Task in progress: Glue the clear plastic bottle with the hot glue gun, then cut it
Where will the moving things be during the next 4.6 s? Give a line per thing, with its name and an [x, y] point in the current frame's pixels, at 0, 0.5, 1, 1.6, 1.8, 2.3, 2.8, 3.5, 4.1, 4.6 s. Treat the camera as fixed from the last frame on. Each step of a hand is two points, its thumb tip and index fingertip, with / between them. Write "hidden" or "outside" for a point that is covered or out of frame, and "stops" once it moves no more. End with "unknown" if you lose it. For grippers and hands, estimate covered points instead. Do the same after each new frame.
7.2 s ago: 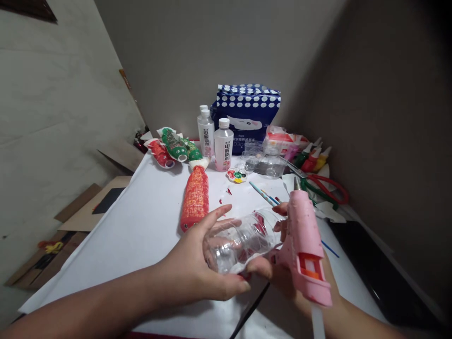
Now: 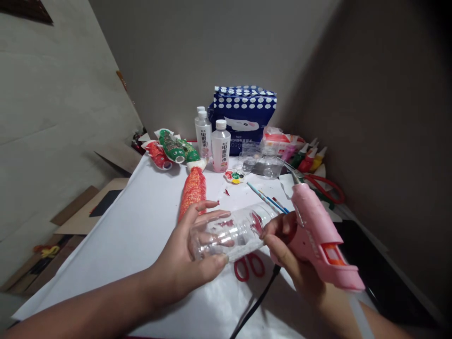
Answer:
clear plastic bottle: [232, 234] [235, 241] [235, 253] [235, 255] [234, 258] [235, 258] [236, 250] [237, 258] [215, 229] [209, 222]
pink hot glue gun: [319, 234] [328, 237] [317, 236] [315, 236] [312, 237] [314, 231] [319, 230] [322, 234] [356, 205] [285, 206]
left hand: [230, 257]/[217, 208] [230, 235]/[231, 221] [232, 241]/[235, 230] [235, 245]/[238, 235] [231, 243]/[238, 254] [239, 265]/[235, 241] [239, 282]/[228, 236] [242, 321]/[244, 263] [213, 253]/[225, 225] [207, 238]/[217, 219]
right hand: [267, 231]/[283, 233] [270, 231]/[286, 236] [267, 231]/[281, 235] [266, 234]/[279, 238] [264, 236]/[280, 239] [265, 234]/[277, 234] [271, 236]/[281, 231] [270, 239]/[280, 235] [313, 202]/[314, 207] [274, 221]/[272, 216]

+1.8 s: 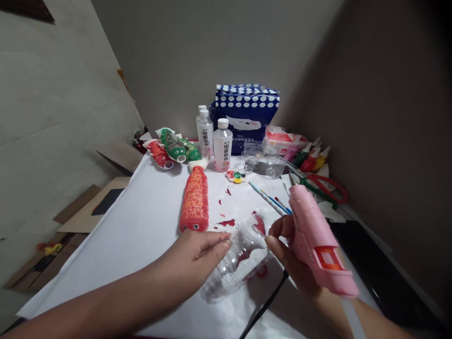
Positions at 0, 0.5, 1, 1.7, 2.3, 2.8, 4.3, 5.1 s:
clear plastic bottle: [237, 258] [237, 258] [238, 249] [240, 258] [218, 228] [211, 221] [222, 233] [231, 236]
pink hot glue gun: [316, 237] [317, 231] [324, 230] [326, 235] [362, 205] [288, 206] [302, 203] [306, 222]
small white fin-shaped cutout: hidden hidden hidden hidden hidden hidden [265, 214] [262, 245]
left hand: [233, 243]/[240, 253] [241, 264]/[237, 241] [241, 282]/[230, 236] [245, 322]/[246, 263] [216, 253]/[227, 224] [209, 237]/[219, 219] [231, 256]/[226, 227] [243, 244]/[237, 225]
right hand: [266, 235]/[283, 239] [267, 234]/[279, 234] [274, 236]/[284, 231] [273, 239]/[283, 235] [317, 202]/[318, 207] [276, 221]/[274, 216] [273, 215]/[281, 210] [268, 235]/[273, 230]

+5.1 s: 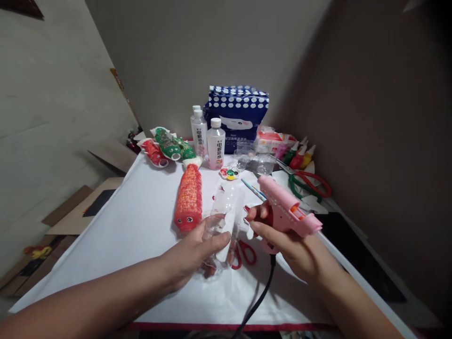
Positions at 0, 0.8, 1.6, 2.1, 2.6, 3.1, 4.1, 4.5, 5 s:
clear plastic bottle: [222, 226] [220, 227] [225, 250] [234, 251] [227, 265] [217, 256] [220, 243] stops
pink hot glue gun: [286, 209] [270, 229] [298, 218] [307, 216] [289, 223] [291, 247] [281, 242] [274, 235] [272, 233]
small white fin-shaped cutout: [249, 231] [231, 237] [253, 235] [259, 228] [242, 232] [240, 246] [234, 245] stops
left hand: [232, 230]/[228, 218] [232, 249]/[230, 232] [226, 272]/[243, 239] [237, 277]/[240, 227] [244, 288]/[250, 239] [236, 242]/[238, 240] [234, 241]/[235, 230] [237, 241]/[227, 217] [239, 242]/[227, 217]
right hand: [254, 222]/[259, 218] [235, 238]/[245, 235] [259, 232]/[267, 225] [264, 229]/[273, 223] [250, 231]/[257, 228] [247, 246]/[252, 251] [245, 241]/[249, 249] [238, 242]/[246, 243] [238, 236]/[247, 240]

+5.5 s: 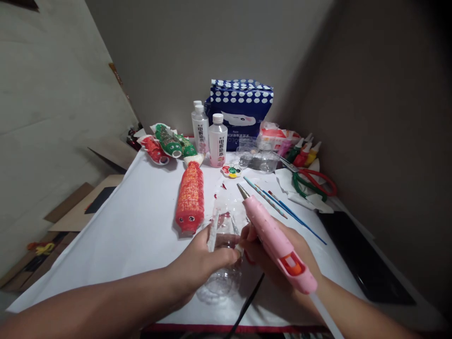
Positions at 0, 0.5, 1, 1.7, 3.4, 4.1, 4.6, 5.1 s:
clear plastic bottle: [222, 247] [224, 250] [226, 251] [225, 251] [210, 229] [214, 239] [223, 262] [222, 263]
pink hot glue gun: [276, 242] [274, 249] [273, 254] [289, 245] [277, 251] [310, 244] [291, 277] [288, 290]
small white fin-shaped cutout: [239, 249] [240, 249] hidden hidden [220, 233] [225, 234] [235, 253] [233, 257]
left hand: [243, 254]/[239, 230] [242, 260]/[242, 233] [245, 255]/[243, 239] [238, 258]/[242, 229] [223, 230]/[223, 213] [226, 241]/[229, 218] [230, 265]/[239, 240] unknown

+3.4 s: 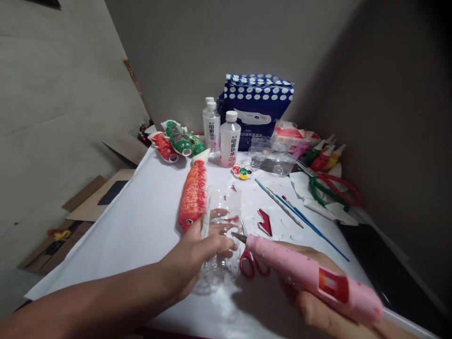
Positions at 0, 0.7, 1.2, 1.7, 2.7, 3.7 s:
clear plastic bottle: [222, 235] [226, 246] [235, 273] stops
pink hot glue gun: [307, 275] [354, 273] [319, 303] [322, 326] [310, 306] hidden
small white fin-shaped cutout: [233, 241] [237, 242] [249, 265] [251, 273] [250, 265] [249, 263]
left hand: [238, 239]/[236, 218] [241, 251]/[241, 224] [245, 279]/[253, 249] unknown
right hand: [289, 300]/[257, 251] [312, 274]/[288, 243] [278, 283]/[260, 269] [286, 294]/[262, 282] [271, 276]/[257, 268] unknown

